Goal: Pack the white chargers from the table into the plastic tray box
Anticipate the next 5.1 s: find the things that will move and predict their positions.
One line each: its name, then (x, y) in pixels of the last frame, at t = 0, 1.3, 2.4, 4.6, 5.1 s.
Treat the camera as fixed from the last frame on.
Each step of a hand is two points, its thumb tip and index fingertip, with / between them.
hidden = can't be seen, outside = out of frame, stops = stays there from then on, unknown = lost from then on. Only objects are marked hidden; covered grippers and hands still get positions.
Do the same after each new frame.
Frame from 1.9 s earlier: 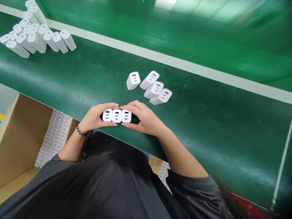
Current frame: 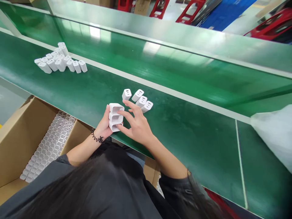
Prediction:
bunch of three white chargers: (116, 117) (67, 130) (80, 135) hidden hidden
left hand: (109, 103)/(123, 108) (68, 132)/(65, 130) (81, 137)/(79, 141) unknown
right hand: (118, 123)/(116, 113) (96, 122)/(91, 113) (97, 120)/(94, 113) (89, 117)/(88, 113) unknown

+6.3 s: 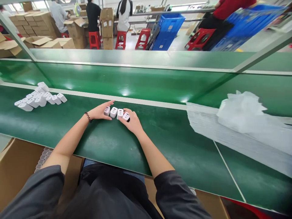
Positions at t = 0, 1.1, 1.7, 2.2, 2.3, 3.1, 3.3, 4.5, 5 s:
single white charger: (107, 111) (101, 114) (116, 121) (115, 125) (115, 125) (114, 122) (114, 122) (114, 124) (110, 113)
bunch of three white chargers: (120, 114) (115, 114) (114, 109) stops
left hand: (111, 120)/(114, 100) (104, 119)/(108, 103) (118, 128)/(118, 113) (119, 129)/(114, 112) (118, 129)/(115, 113) (118, 126)/(117, 109) (117, 126)/(118, 110) (118, 128)/(115, 109) (112, 117)/(111, 106)
right hand: (119, 118)/(122, 110) (119, 122)/(121, 109) (116, 126)/(116, 118) (115, 129)/(119, 120) (115, 128)/(118, 120) (116, 128)/(116, 122) (115, 128)/(113, 124) (112, 129)/(113, 118) (115, 125)/(115, 114)

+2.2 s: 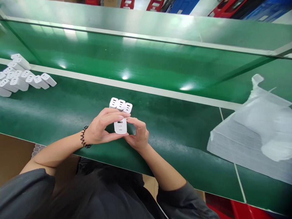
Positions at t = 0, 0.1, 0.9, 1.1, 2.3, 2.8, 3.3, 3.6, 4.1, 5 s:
single white charger: (120, 125) (121, 125) (119, 121) (119, 121) (119, 123) (114, 107) (113, 107) (117, 112) (120, 114) (118, 112)
left hand: (127, 134)/(127, 117) (126, 134)/(127, 117) (126, 128)/(128, 107) (123, 127)/(129, 107) (126, 133)/(124, 106) (118, 116)/(116, 99) (116, 116)/(115, 97) (119, 122)/(121, 104) (122, 124)/(126, 105) (121, 122)/(120, 105)
right hand: (120, 130)/(127, 121) (121, 129)/(126, 121) (121, 129)/(123, 125) (120, 129)/(118, 126) (117, 130)/(118, 116) (120, 124)/(121, 110) (124, 122)/(124, 111) (125, 123)/(125, 112) stops

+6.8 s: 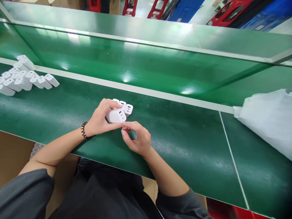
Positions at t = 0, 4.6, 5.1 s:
single white charger: (116, 116) (143, 126) (151, 108)
right hand: (124, 130)/(122, 124) (135, 133)/(137, 116) (142, 114)/(147, 96)

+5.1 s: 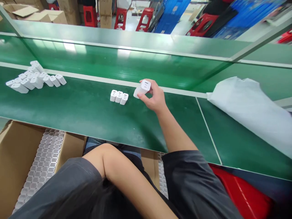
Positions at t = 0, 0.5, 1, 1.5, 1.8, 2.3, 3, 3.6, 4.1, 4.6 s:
single white charger: (142, 89) (134, 98) (133, 102) (130, 104) (130, 103) (128, 106) (46, 147) (62, 144) (68, 140) hidden
bunch of three white chargers: (119, 97) (119, 97) (121, 98) (100, 86) (72, 81) (67, 86) stops
right hand: (137, 94)/(139, 82) (131, 101)/(134, 94) (130, 106)/(131, 98) (129, 107)/(128, 100) (129, 107)/(129, 100) (125, 110)/(127, 101) (91, 138)/(87, 131) (92, 132)/(89, 128) stops

